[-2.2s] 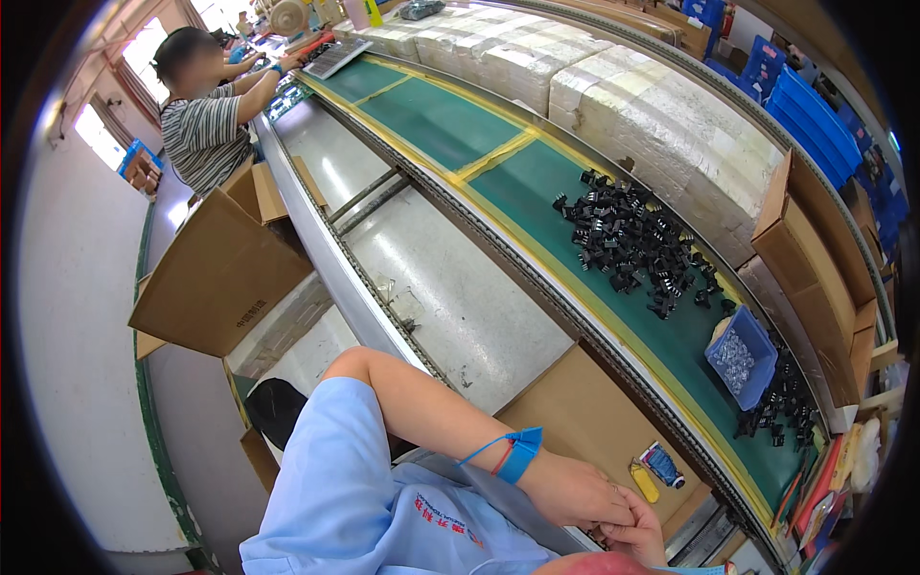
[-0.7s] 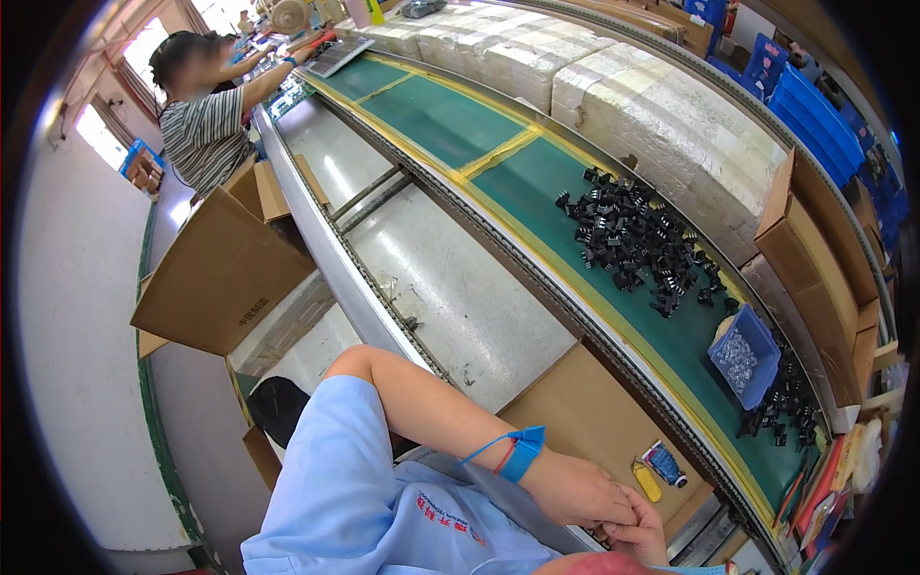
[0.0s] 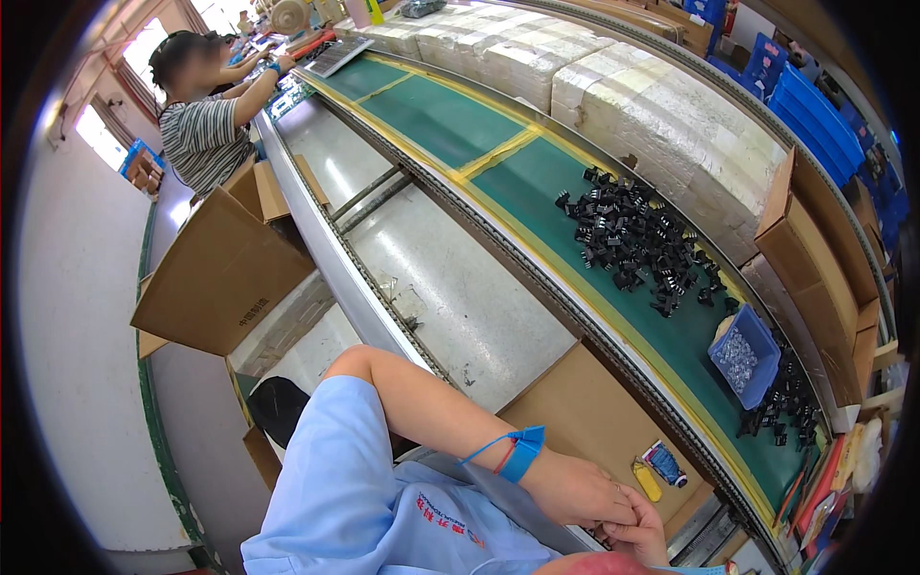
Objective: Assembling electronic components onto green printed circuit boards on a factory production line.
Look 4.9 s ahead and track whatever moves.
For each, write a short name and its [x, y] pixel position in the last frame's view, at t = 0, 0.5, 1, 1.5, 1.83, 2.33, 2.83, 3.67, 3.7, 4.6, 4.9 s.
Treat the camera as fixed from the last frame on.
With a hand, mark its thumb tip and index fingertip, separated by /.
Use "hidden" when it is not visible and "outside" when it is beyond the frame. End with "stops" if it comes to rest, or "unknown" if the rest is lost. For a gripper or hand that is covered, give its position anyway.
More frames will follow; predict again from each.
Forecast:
left hand: [588, 530]/[612, 530] [587, 530]/[611, 528] [573, 532]/[602, 536] [567, 523]/[603, 521] [566, 509]/[609, 517] [565, 509]/[607, 519] [569, 510]/[606, 519] [571, 513]/[607, 521] [571, 514]/[607, 521] [569, 518]/[600, 525] [574, 527]/[597, 534]
right hand: [607, 528]/[608, 483] [609, 527]/[609, 483] [591, 531]/[593, 486] [573, 518]/[573, 478] [572, 515]/[582, 472] unknown

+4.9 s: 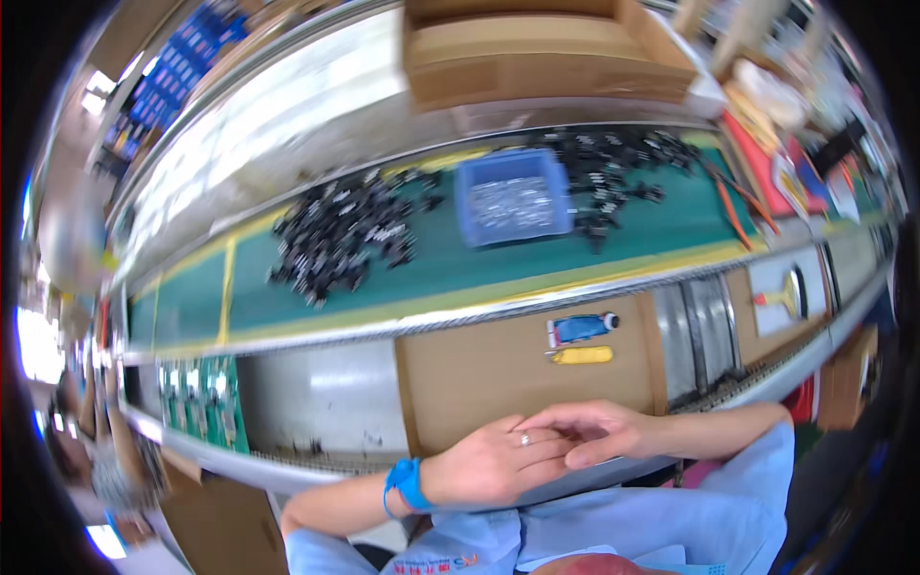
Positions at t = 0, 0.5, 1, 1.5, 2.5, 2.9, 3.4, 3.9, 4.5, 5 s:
green circuit board panel: [201, 400] [201, 400] [220, 384] [229, 394] [396, 397] stops
left hand: [543, 470]/[566, 458] [459, 430]/[469, 416] [176, 410]/[158, 420] [190, 414]/[177, 416] [426, 250]/[436, 222] [492, 206]/[484, 198] [520, 158]/[524, 154] [501, 52]/[519, 39] [510, 49]/[523, 42] [526, 80]/[533, 70]
right hand: [565, 470]/[518, 434] [635, 315]/[625, 261] [725, 217]/[727, 198] [704, 185]/[704, 163] [521, 176]/[515, 170] [523, 178]/[513, 175] [574, 222]/[559, 216] [507, 345]/[504, 334] [502, 410]/[507, 421] [497, 397]/[491, 401]

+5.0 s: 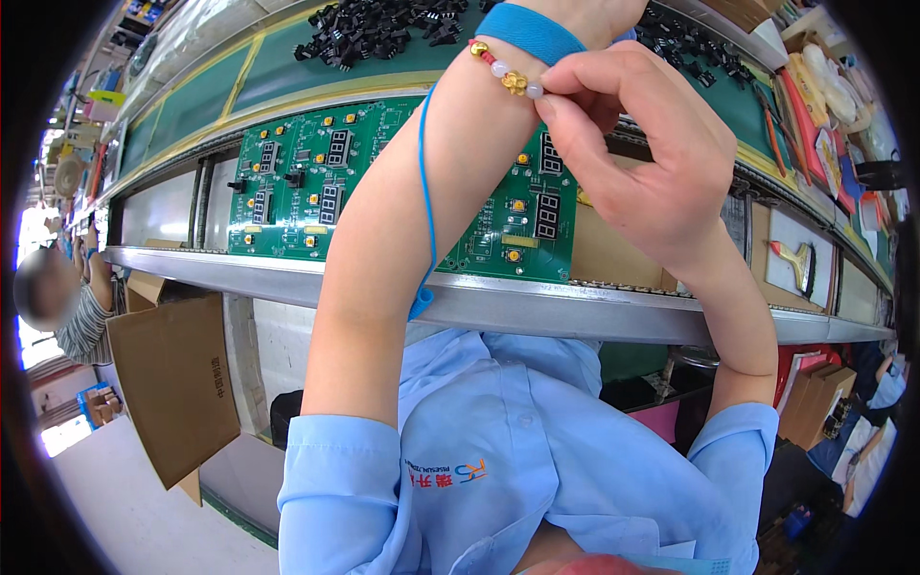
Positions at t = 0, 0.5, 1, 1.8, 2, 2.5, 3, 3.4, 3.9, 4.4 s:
handful of clear LEDs: hidden hidden [377, 49] [397, 74] [401, 79] [414, 96] stops
small clear LED: hidden hidden [586, 136] [593, 154] [591, 155] [583, 155] stops
left hand: outside outside [359, 44]/[380, 29] [399, 67]/[440, 51] [407, 72]/[452, 55] [401, 68]/[447, 57] [403, 70]/[450, 68] stops
right hand: [555, 99]/[555, 80] [599, 94]/[587, 85] [597, 139]/[582, 127] [601, 157]/[587, 149] [601, 156]/[586, 147] [594, 153]/[592, 145] [594, 152]/[593, 147] stops

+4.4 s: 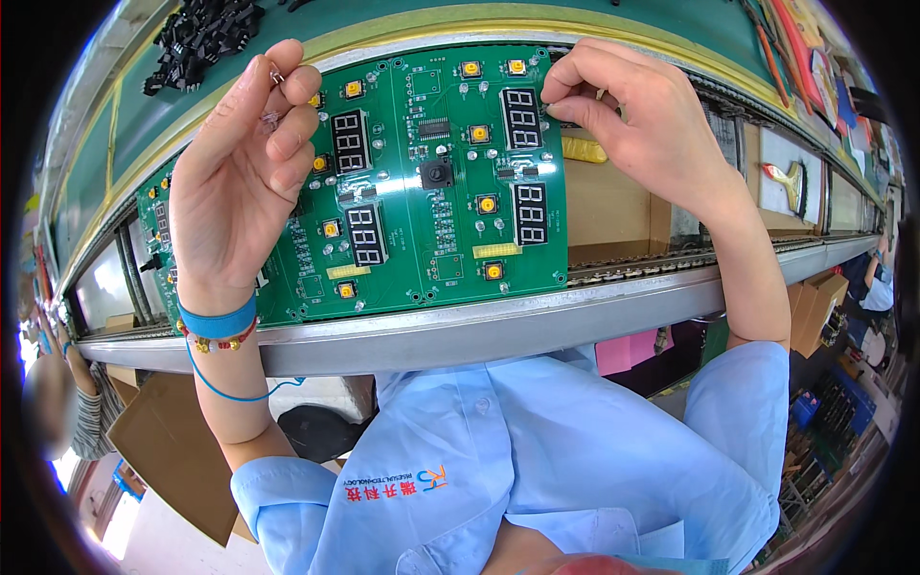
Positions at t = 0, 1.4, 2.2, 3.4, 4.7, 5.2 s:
handful of clear LEDs: [272, 109] hidden [252, 109] hidden hidden hidden
small clear LED: hidden [385, 101] [400, 115] [394, 124] hidden hidden
left hand: [233, 77]/[307, 44] [345, 106]/[385, 115] [228, 68]/[259, 46] [208, 52]/[284, 25] [145, 97]/[144, 66] [131, 91]/[150, 55]
right hand: [563, 101]/[566, 95] [396, 98]/[378, 85] [418, 111]/[423, 94] [410, 102]/[419, 90] [248, 97]/[242, 95] [269, 129]/[254, 127]

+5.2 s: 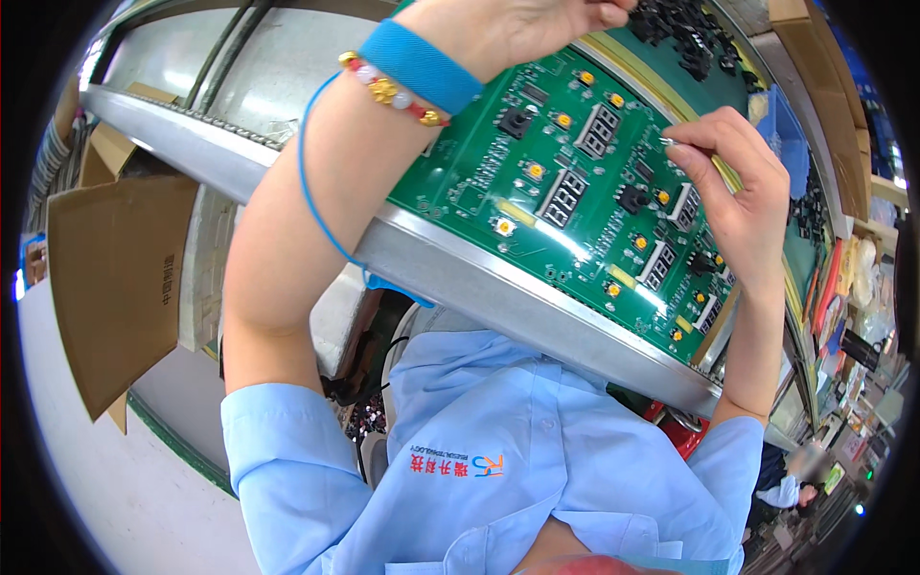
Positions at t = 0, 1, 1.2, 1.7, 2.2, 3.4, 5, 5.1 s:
small clear LED: [667, 141] [628, 147] [625, 147] [627, 141] [621, 143] hidden hidden hidden
left hand: outside outside/[662, 2] [637, 2]/[653, 7] outside/[686, 15] outside/[685, 23] outside outside/[627, 3] outside/[623, 2]
right hand: [678, 150]/[677, 139] [642, 151]/[649, 150] [636, 148]/[642, 146] [637, 143]/[643, 141] [632, 146]/[640, 143] [707, 88]/[699, 73] [524, 73]/[542, 50] [520, 73]/[537, 48]

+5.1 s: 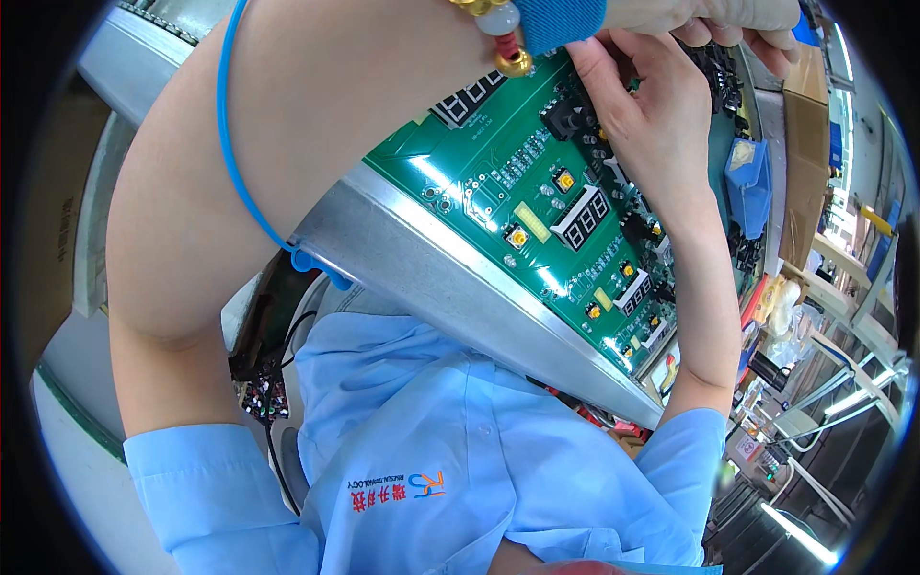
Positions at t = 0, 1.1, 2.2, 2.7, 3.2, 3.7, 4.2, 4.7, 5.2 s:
small clear LED: hidden [564, 37] [547, 55] hidden hidden hidden hidden hidden hidden
black component with metal pins: hidden hidden hidden hidden hidden hidden [699, 92] [741, 117] [707, 148]
black component with metal pins: hidden hidden hidden hidden [728, 248] [731, 261] [729, 254] [729, 269] [732, 279]
right hand: [567, 45]/[587, 28] [581, 41]/[597, 53] [578, 47]/[603, 58] [759, 236]/[761, 231] [725, 258]/[739, 247] [726, 265]/[740, 255] [723, 264]/[731, 251] [725, 261]/[731, 255] [729, 267]/[731, 263]

